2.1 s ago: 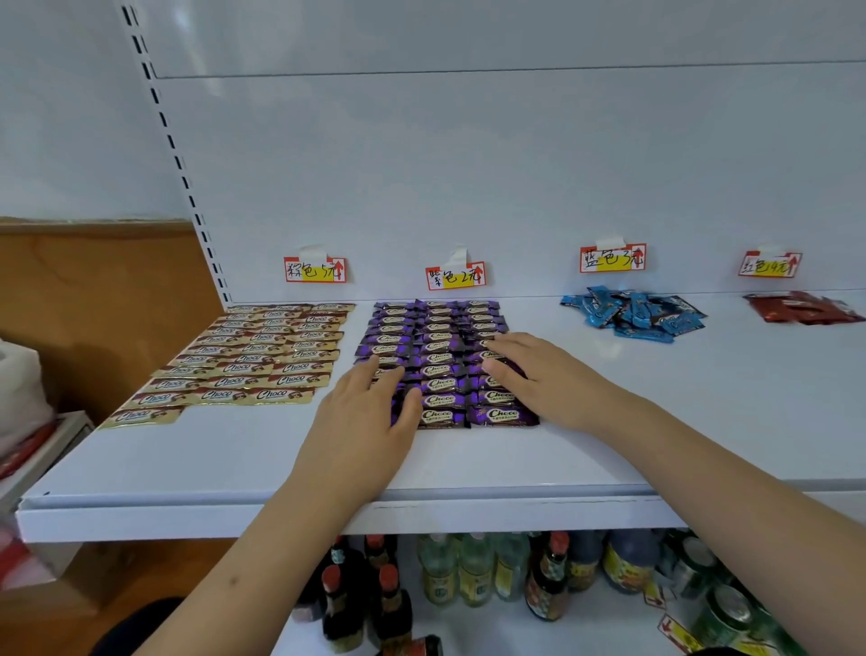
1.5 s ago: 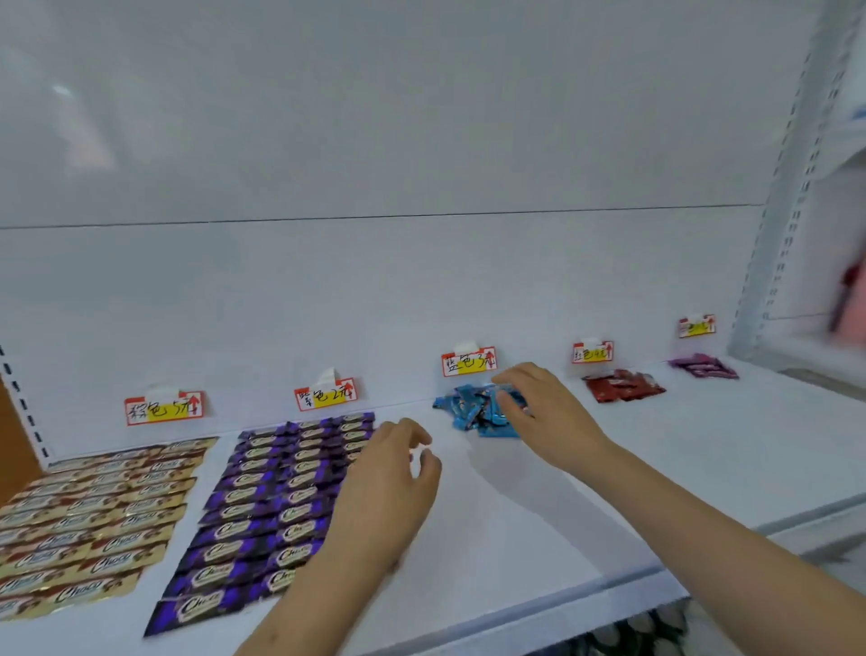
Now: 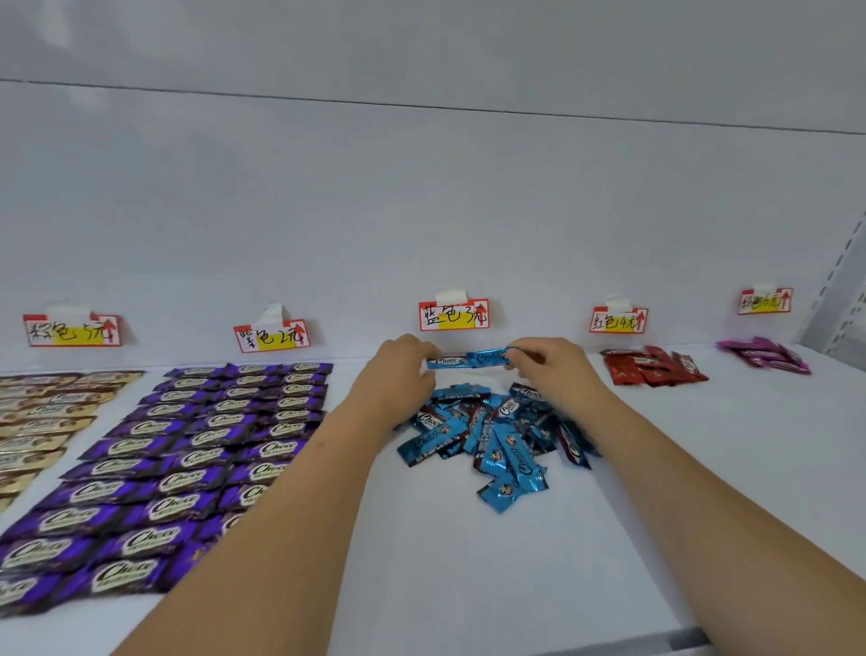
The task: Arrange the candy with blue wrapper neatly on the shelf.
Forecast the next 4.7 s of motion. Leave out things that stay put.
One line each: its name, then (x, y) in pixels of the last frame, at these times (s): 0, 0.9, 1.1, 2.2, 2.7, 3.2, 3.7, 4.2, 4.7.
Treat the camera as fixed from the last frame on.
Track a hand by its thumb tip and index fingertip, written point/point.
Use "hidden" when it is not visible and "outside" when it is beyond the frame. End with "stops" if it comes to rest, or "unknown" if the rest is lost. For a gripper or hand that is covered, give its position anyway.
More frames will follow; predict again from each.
blue Choco candy: (445, 363) (437, 371) (426, 366) (390, 364) (391, 363) (392, 362) (393, 361) hidden hidden
blue Choco candy: (489, 357) (481, 359) (470, 360) (435, 354) (454, 356) stops
blue Choco candy: hidden hidden hidden hidden (446, 396) (461, 384) (489, 366) (501, 362) (498, 363)
blue Choco candy: hidden hidden hidden (392, 414) (392, 414) (407, 389) (412, 392) (429, 384) (429, 386)
left hand: (430, 365)/(441, 344) (425, 357)/(437, 346) (421, 371)/(426, 358) (379, 373)/(397, 360) (416, 387)/(389, 386) (419, 395)/(415, 378) (382, 362)/(411, 360) (421, 385)/(429, 379) (426, 389)/(430, 367)
right hand: (512, 348)/(503, 361) (495, 361)/(481, 352) (477, 370)/(463, 362) (441, 367)/(426, 353) (445, 378)/(445, 376) (460, 389)/(460, 376) (494, 365)/(483, 357) (499, 367)/(490, 358) (498, 366)/(495, 363)

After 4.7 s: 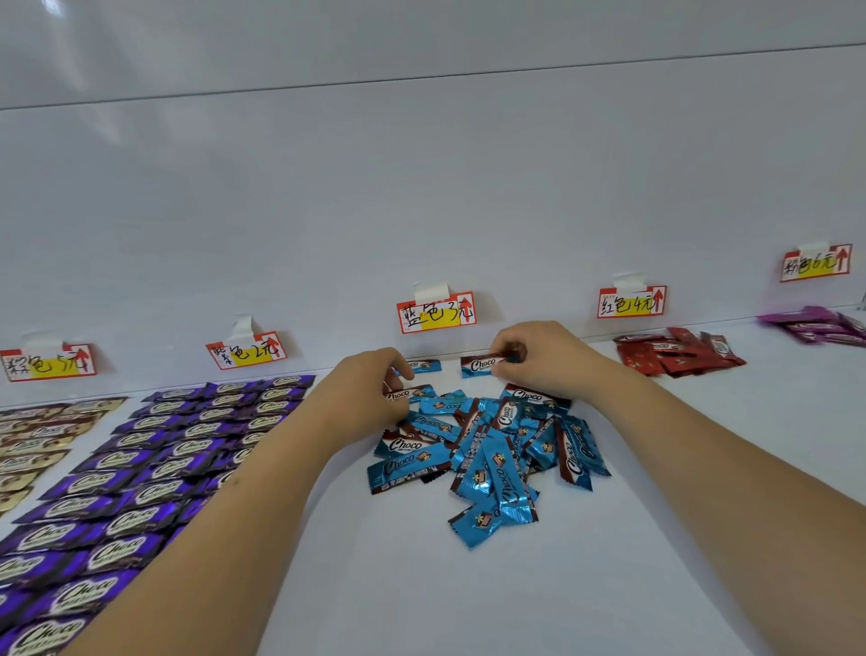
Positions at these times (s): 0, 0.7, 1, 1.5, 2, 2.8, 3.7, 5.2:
blue Choco candy: (486, 364) (460, 360) (445, 360) stops
blue Choco candy: (411, 394) (405, 389) (406, 388) (404, 390) (406, 388) (422, 399) (392, 391) hidden
blue Choco candy: (444, 404) (444, 404) (444, 404) (439, 405) (475, 353) (478, 379) (431, 383) (412, 381)
left hand: (410, 397)/(414, 372) (394, 375)/(404, 360) (395, 376)/(404, 360) (398, 387)/(402, 377) (403, 393)/(408, 375) (415, 385)/(419, 377) (362, 378)/(385, 386) (433, 427)/(438, 411)
right hand: (493, 365)/(489, 362) (483, 357)/(466, 358) (475, 363)/(454, 362) (434, 407)/(434, 393) (463, 355)/(452, 352) (492, 372)/(463, 367) (442, 379)/(442, 386) (443, 402)/(461, 389)

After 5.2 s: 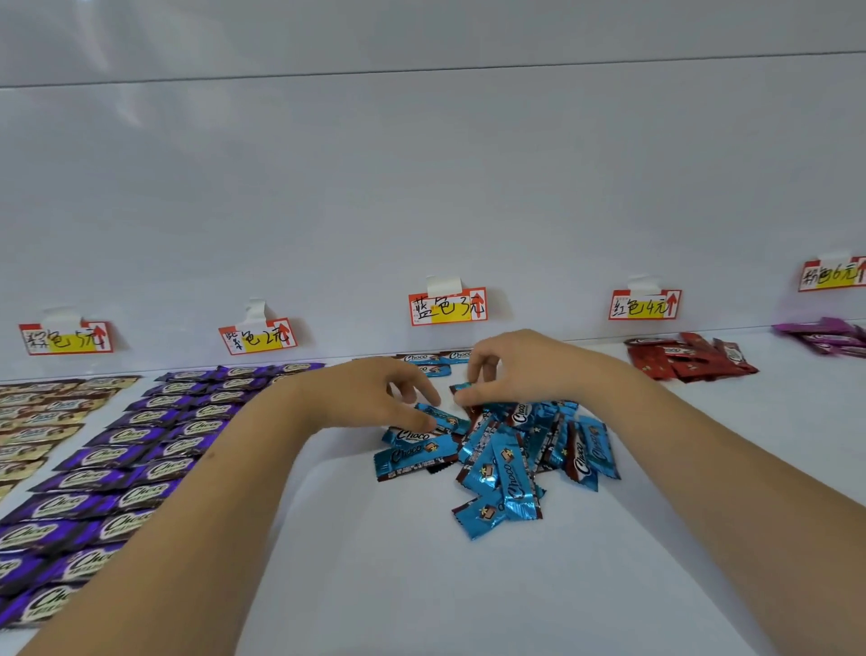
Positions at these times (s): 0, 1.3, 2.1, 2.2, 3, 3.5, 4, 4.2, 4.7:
blue Choco candy: (467, 399) (472, 370) (465, 369) (462, 370) (459, 368) (466, 367) stops
blue Choco candy: (442, 418) (426, 402) (404, 402) (405, 401) (376, 387) (384, 387) hidden hidden hidden
blue Choco candy: (415, 457) (415, 457) (415, 457) (415, 457) (415, 457) (415, 457) (420, 460) (431, 439) (434, 405)
blue Choco candy: (413, 437) (413, 437) (413, 437) (413, 437) (413, 437) (413, 437) (413, 437) (448, 430) (454, 400)
left hand: (440, 420)/(445, 405) (425, 379)/(437, 386) (371, 382)/(409, 390) (375, 376)/(405, 384) (356, 374)/(379, 376) (378, 378)/(392, 370) (420, 455)/(426, 430) (429, 432)/(429, 425) (443, 398)/(435, 398)
right hand: (450, 396)/(469, 384) (483, 365)/(479, 362) (492, 363)/(468, 366) (491, 363)/(466, 361) (486, 371)/(459, 368) (489, 362)/(463, 356) (450, 441)/(441, 420) (450, 442)/(452, 427) (456, 403)/(453, 394)

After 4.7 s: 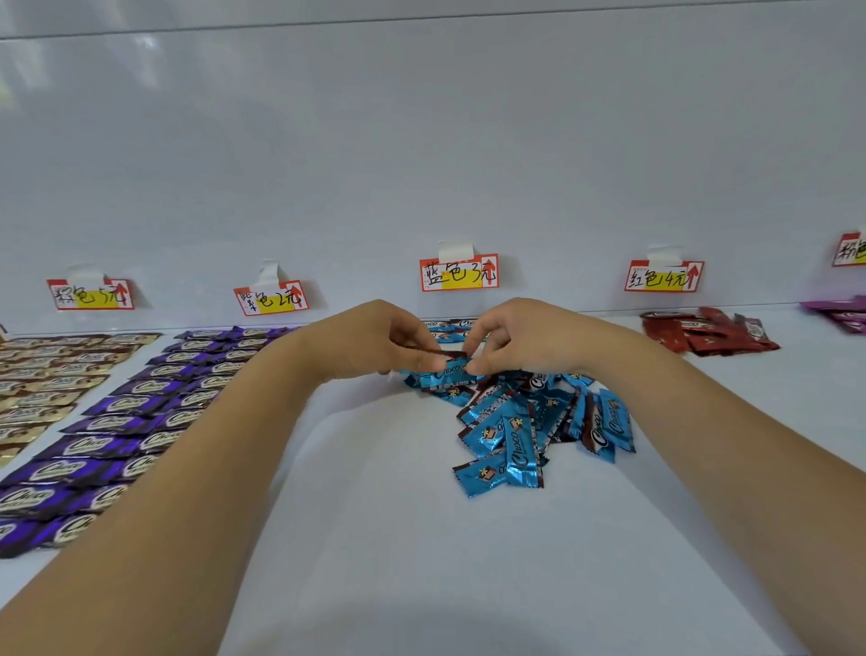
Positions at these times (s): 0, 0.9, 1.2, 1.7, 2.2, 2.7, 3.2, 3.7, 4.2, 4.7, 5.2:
blue Choco candy: (440, 368) (438, 363) (437, 367) (421, 349) (410, 350) (434, 347) stops
blue Choco candy: (461, 365) (483, 357) (491, 363) (467, 347) (457, 348) (484, 345) stops
blue Choco candy: (440, 388) (440, 388) (440, 388) (440, 388) (440, 388) (440, 388) (440, 388) (460, 390) (444, 357) (376, 347) (362, 366)
blue Choco candy: hidden hidden hidden (547, 380) (547, 380) (547, 380) (547, 380) (555, 357) (550, 329) (457, 365) (429, 367)
left hand: (450, 361)/(443, 363) (438, 362)/(447, 351) (438, 366)/(446, 347) (406, 344)/(412, 328) (378, 348)/(387, 346) (408, 326)/(427, 331) (406, 324)/(435, 325) (456, 405)/(459, 394) (443, 358)/(452, 357) (379, 359)/(402, 345) (355, 374)/(382, 365)
right hand: (462, 368)/(460, 359) (494, 358)/(486, 350) (498, 367)/(495, 356) (481, 342)/(471, 326) (445, 352)/(429, 349) (506, 327)/(484, 339) (501, 333)/(491, 340) (544, 370)/(577, 363) (549, 326)/(537, 323) (458, 366)/(452, 357) (453, 371)/(438, 369)

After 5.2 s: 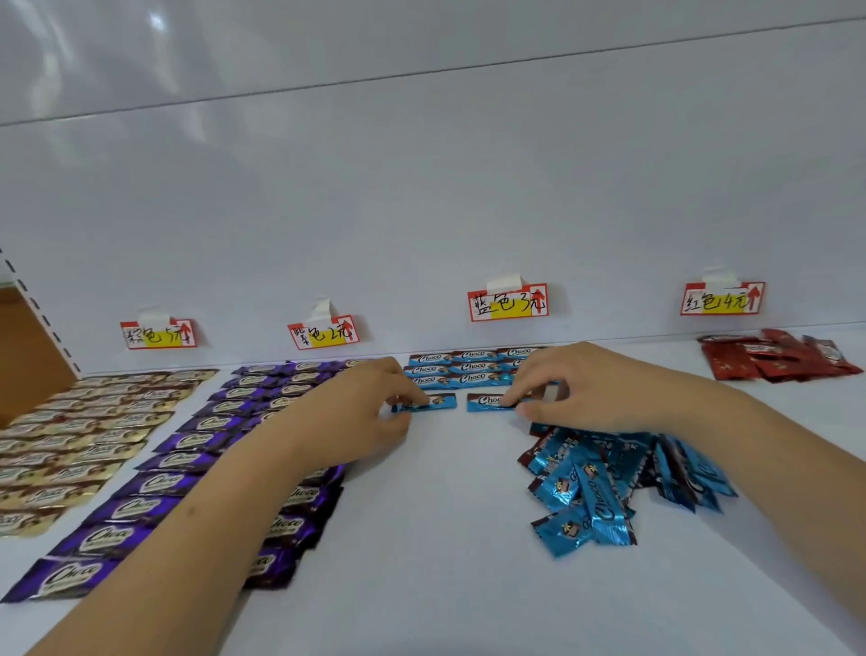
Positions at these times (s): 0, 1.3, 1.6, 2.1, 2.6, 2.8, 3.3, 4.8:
blue Choco candy: (605, 503) (605, 503) (617, 496) (583, 471) (541, 398) (513, 391) (492, 398) (444, 410)
blue Choco candy: (607, 425) (607, 425) (613, 431) (618, 392) (583, 340) (582, 343) (562, 365) (529, 390)
left hand: (411, 408)/(436, 397) (506, 411)/(517, 402) (620, 465)/(557, 435) (583, 432)/(585, 442) (533, 374)/(529, 371) (501, 390)/(515, 361) (477, 370)/(493, 340) (449, 417)/(456, 373)
right hand: (511, 404)/(494, 401) (550, 373)/(550, 378) (591, 434)/(604, 421) (587, 382)/(605, 389) (576, 345)/(563, 340) (575, 350)/(558, 341) (570, 351)/(559, 348) (532, 393)/(523, 368)

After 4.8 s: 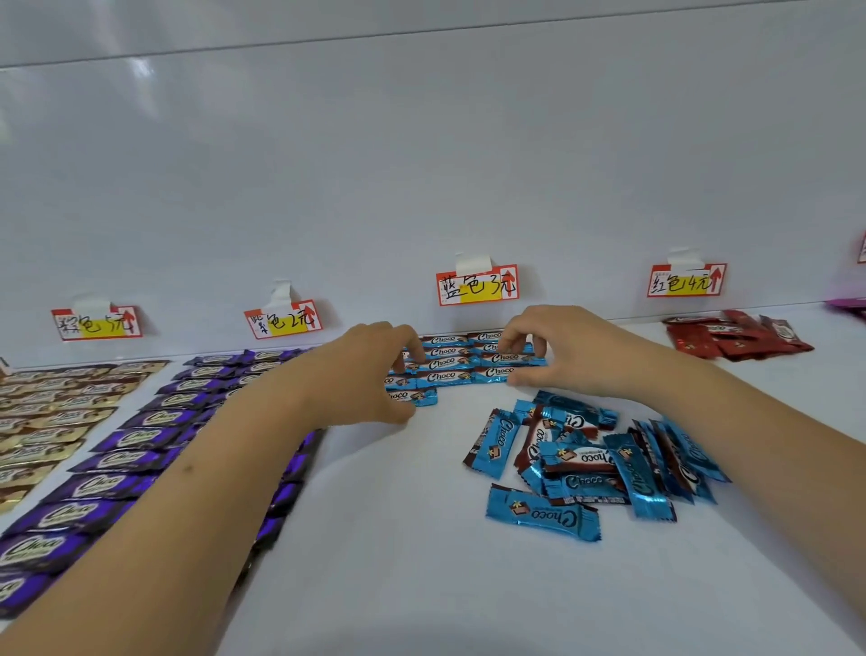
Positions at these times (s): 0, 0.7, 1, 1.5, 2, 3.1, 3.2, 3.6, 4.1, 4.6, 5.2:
blue Choco candy: (411, 396) (393, 398) (392, 398) hidden hidden hidden hidden hidden hidden hidden hidden
blue Choco candy: (492, 442) (492, 442) (492, 442) (498, 424) (483, 386) (462, 414) (462, 414) (454, 419) (457, 421) (454, 405) (457, 401)
blue Choco candy: (537, 440) (537, 440) (537, 440) (539, 441) (536, 405) (538, 394) (543, 398) (519, 375) (522, 388) (515, 399) (549, 354)
left hand: (418, 404)/(425, 359) (379, 398)/(388, 384) (385, 397)/(395, 378) (515, 440)/(502, 414) (493, 380)/(487, 390) (469, 421)/(474, 401) (472, 420)/(473, 396) (437, 400)/(481, 406) (450, 417)/(485, 405) (459, 405)/(455, 389) (462, 401)/(460, 386)
right hand: (503, 377)/(493, 352) (506, 376)/(489, 365) (506, 374)/(491, 361) (537, 421)/(522, 404) (530, 373)/(546, 386) (528, 412)/(520, 398) (529, 410)/(525, 400) (523, 378)/(498, 373) (532, 399)/(513, 379) (527, 412)/(513, 388) (534, 375)/(506, 327)

